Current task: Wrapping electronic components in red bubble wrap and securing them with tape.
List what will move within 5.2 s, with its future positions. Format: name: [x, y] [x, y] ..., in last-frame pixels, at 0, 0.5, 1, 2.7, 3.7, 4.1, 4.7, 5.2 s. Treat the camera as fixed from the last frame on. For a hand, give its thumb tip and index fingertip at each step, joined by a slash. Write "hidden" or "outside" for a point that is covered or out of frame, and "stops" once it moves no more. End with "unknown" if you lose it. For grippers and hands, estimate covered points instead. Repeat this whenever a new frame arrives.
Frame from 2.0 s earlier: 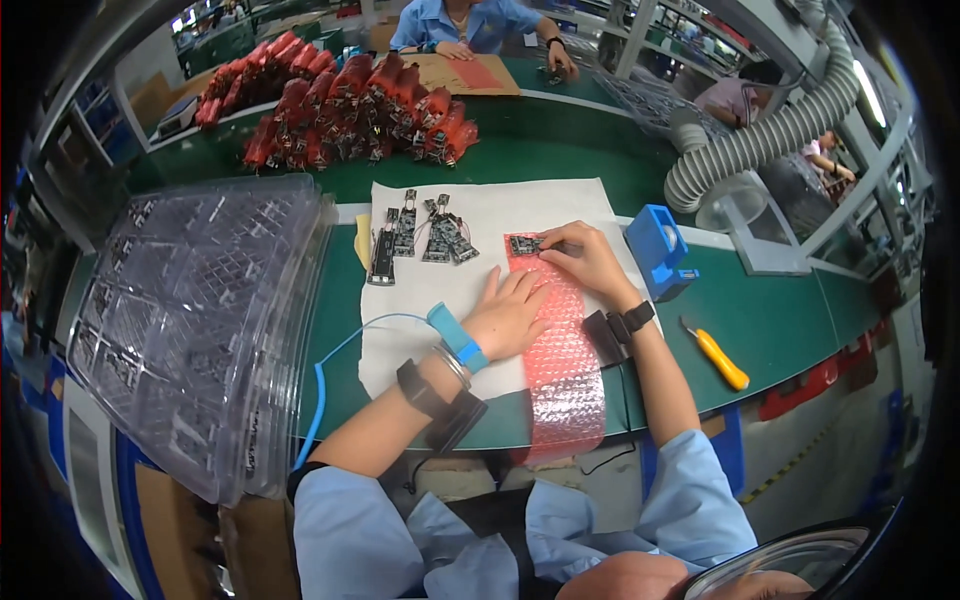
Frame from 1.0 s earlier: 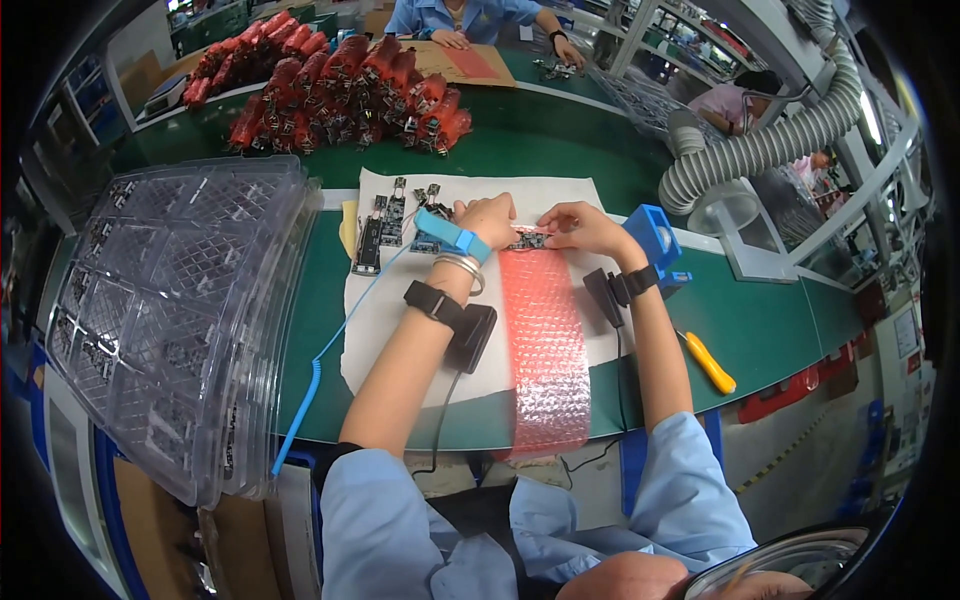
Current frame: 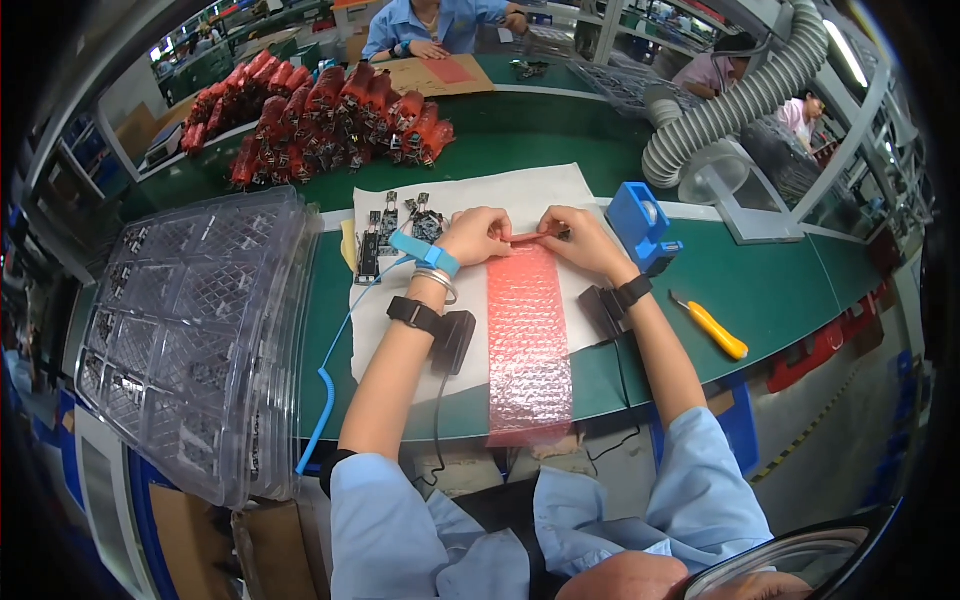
red bubble wrap strip: [528, 339] [521, 341] [521, 342] [518, 345] [507, 350] [514, 345] [515, 342] [508, 345]
small circuit board with wire: [430, 222] [430, 222] [430, 222] hidden hidden hidden [445, 246] [442, 201]
left hand: [509, 254]/[501, 238] [500, 244]/[495, 224] [498, 259]/[494, 239] [492, 256]/[485, 246] [496, 255]/[494, 244] [494, 249]/[492, 238] [424, 244]/[444, 231] [421, 209]/[417, 202]
right hand: [542, 240]/[546, 232] [548, 238]/[547, 230] [552, 255]/[541, 240] [518, 259]/[511, 250] [514, 258]/[511, 251] [518, 256]/[516, 243] stops

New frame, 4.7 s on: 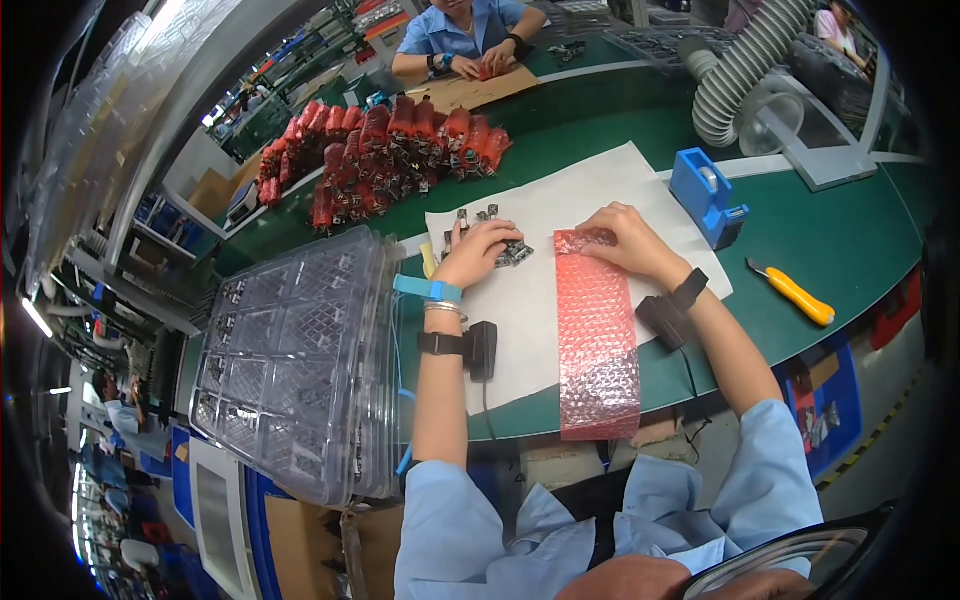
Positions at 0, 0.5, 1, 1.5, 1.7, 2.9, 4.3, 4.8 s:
long black circuit board: [447, 244] [447, 244] [447, 244] [447, 244] [449, 246] [462, 258] [584, 237] [577, 237]
small circuit board with wire: [514, 252] [494, 215] [489, 185] [513, 247] [503, 233] stops
left hand: [499, 251]/[517, 236] [486, 221]/[481, 216] [482, 198]/[476, 190] [504, 236]/[506, 229] [493, 229]/[503, 224] [442, 283]/[445, 267] [591, 247]/[593, 233] [561, 222]/[564, 215]

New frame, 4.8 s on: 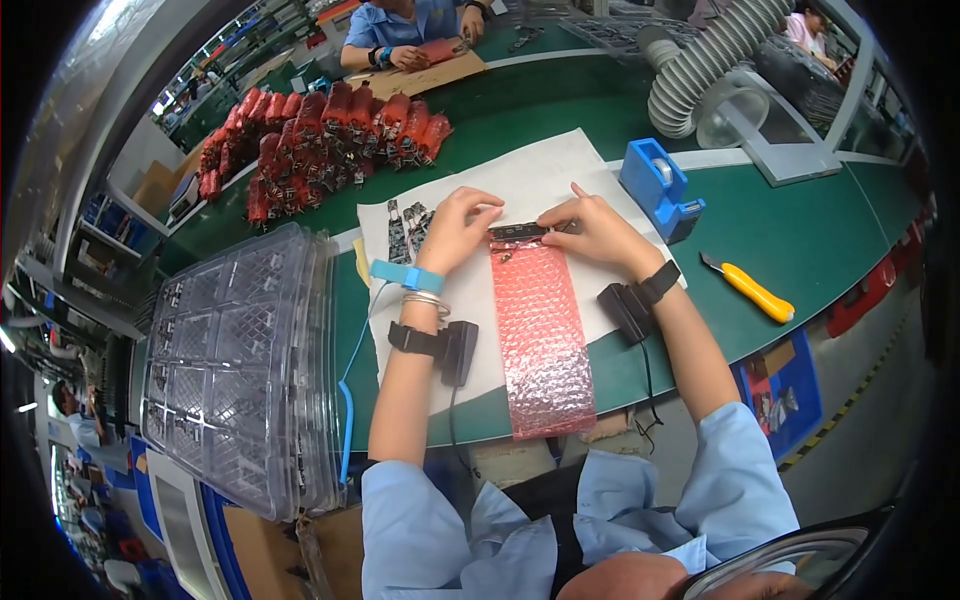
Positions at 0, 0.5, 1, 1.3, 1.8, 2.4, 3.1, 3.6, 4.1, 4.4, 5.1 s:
long black circuit board: [519, 232] [520, 234] [529, 239] [530, 264] hidden hidden hidden hidden hidden hidden hidden
small circuit board: [396, 237] [396, 237] [396, 237] [396, 237] [396, 237] [396, 237] [405, 241] [397, 251] [420, 214] [524, 238] [542, 249]
left hand: [503, 215]/[506, 207] [505, 229]/[503, 224] [510, 250]/[508, 233] [517, 278]/[514, 256] [518, 273]/[509, 245] [497, 263]/[490, 238] [405, 243]/[387, 248] [390, 250]/[403, 235] [430, 218]/[432, 217] [509, 249]/[519, 229] [525, 266]/[526, 232]
right hand: [551, 239]/[546, 226] [549, 235]/[547, 226] [551, 244]/[549, 229] [553, 267]/[559, 254] [553, 264]/[547, 249] [556, 258]/[545, 250] [549, 259]/[546, 253] [544, 259]/[541, 255] [545, 260]/[543, 247] [543, 260]/[543, 236] [544, 261]/[540, 238]

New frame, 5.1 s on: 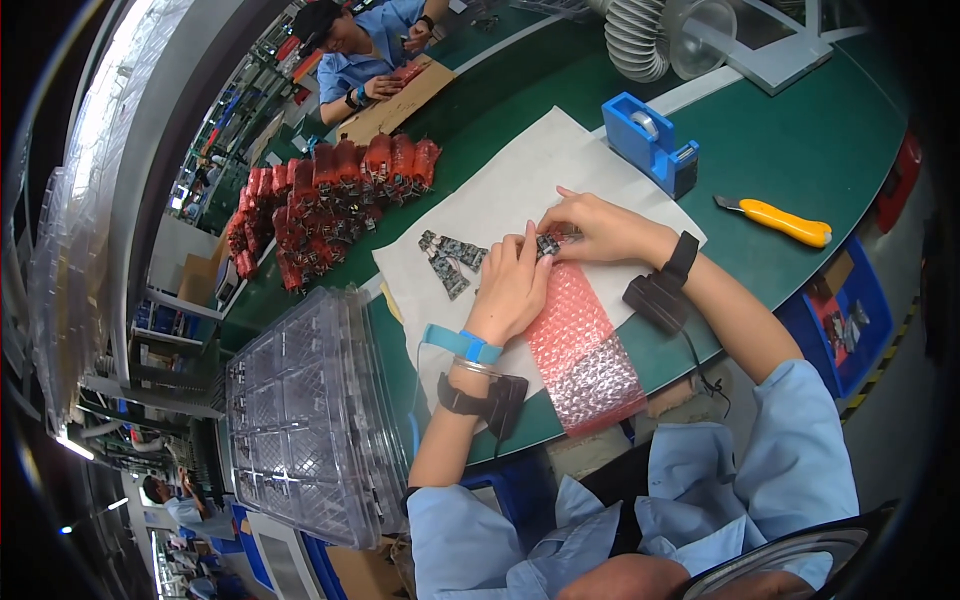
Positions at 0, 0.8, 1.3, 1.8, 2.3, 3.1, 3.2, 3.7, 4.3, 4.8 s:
red bubble wrap strip: [578, 336] [576, 336] [583, 329] [593, 329] [601, 324] [579, 330] [579, 325] [594, 319] stops
small circuit board: [546, 244] [534, 253] [539, 263] hidden hidden hidden hidden hidden hidden hidden
small circuit board with wire: [463, 253] [463, 253] [463, 253] [463, 253] [463, 253] [463, 253] [463, 253] [463, 253] [515, 201] [522, 251]
left hand: [539, 264]/[531, 230] [511, 269]/[509, 260] [526, 275]/[517, 257] [546, 282]/[526, 260] [557, 286]/[539, 268] [529, 283]/[511, 264] [531, 280]/[513, 261] [536, 274]/[529, 246] [549, 273]/[512, 242] [549, 272]/[504, 237]
right hand: [555, 255]/[545, 232] [559, 252]/[549, 232] [561, 249]/[560, 241] [574, 265]/[564, 248] [579, 265]/[568, 248] [561, 262]/[549, 240] [560, 261]/[550, 239] [489, 214]/[473, 219] [527, 211]/[525, 195] [534, 260]/[530, 239]

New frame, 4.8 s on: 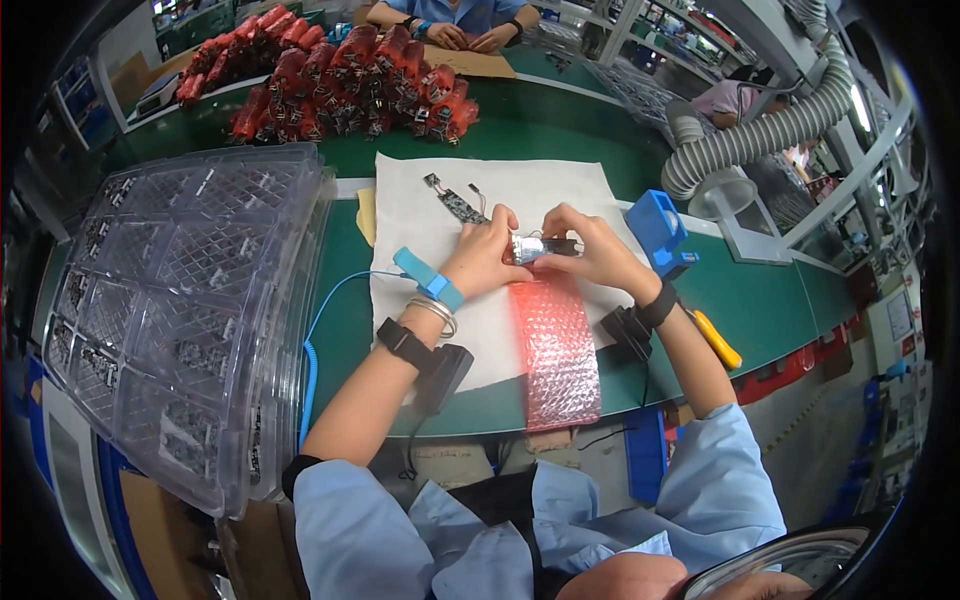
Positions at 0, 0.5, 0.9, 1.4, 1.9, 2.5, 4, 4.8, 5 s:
left hand: [531, 279]/[511, 227] [530, 281]/[515, 230] [529, 282]/[519, 237] [530, 284]/[518, 236] [531, 262]/[510, 243] [529, 259]/[510, 248] [528, 276]/[523, 242] [512, 290]/[513, 240] [523, 283]/[514, 253]
right hand: [543, 261]/[549, 243] [553, 256]/[547, 233] [534, 271]/[528, 247] [543, 267]/[533, 243] [549, 260]/[539, 238] [571, 271]/[560, 245] stops

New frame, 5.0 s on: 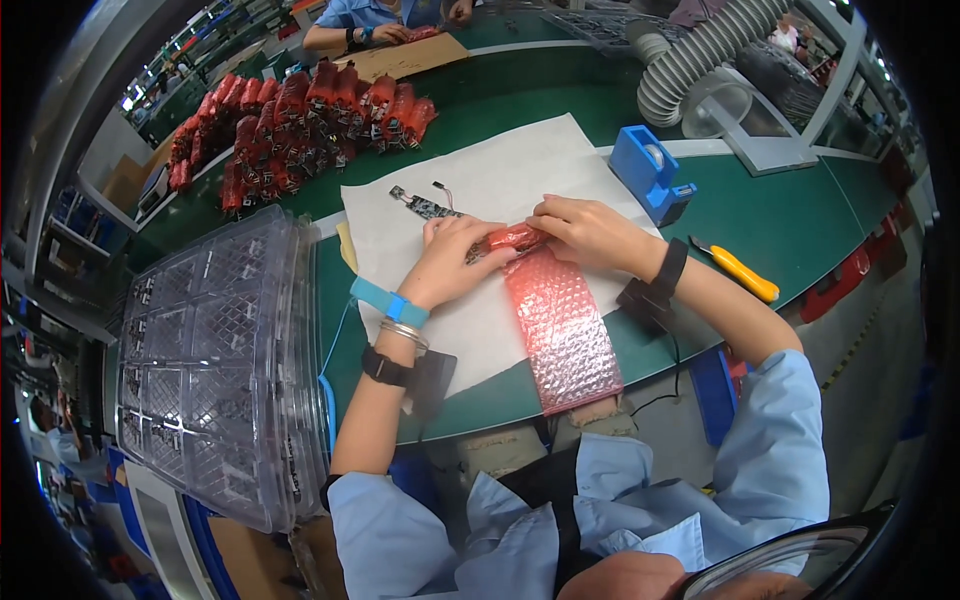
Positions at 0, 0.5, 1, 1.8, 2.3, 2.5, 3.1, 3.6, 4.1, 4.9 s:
red bubble wrap strip: [558, 315] [560, 317] [562, 316] [566, 319] [563, 318] [558, 317] [548, 321] [548, 320] [548, 321] [520, 327]
small circuit board with wire: [429, 208] [429, 208] [429, 208] [429, 208] [429, 208] [429, 208] [441, 223] [435, 228] [459, 258] [506, 222]
left hand: [511, 267]/[497, 238] [524, 273]/[505, 238] [523, 267]/[508, 235] [533, 264]/[515, 236] [515, 273]/[514, 236] [477, 240]/[480, 206] [434, 213]/[406, 214] [452, 224]/[416, 225] [441, 246]/[449, 221] [488, 243]/[487, 219]
right hand: [556, 242]/[536, 224] [562, 246]/[545, 229] [565, 249]/[554, 228] [562, 254]/[551, 228] [559, 258]/[546, 230] [558, 259]/[544, 230] [552, 260]/[539, 232] [549, 261]/[537, 234] [550, 262]/[538, 234] [522, 257]/[514, 222]

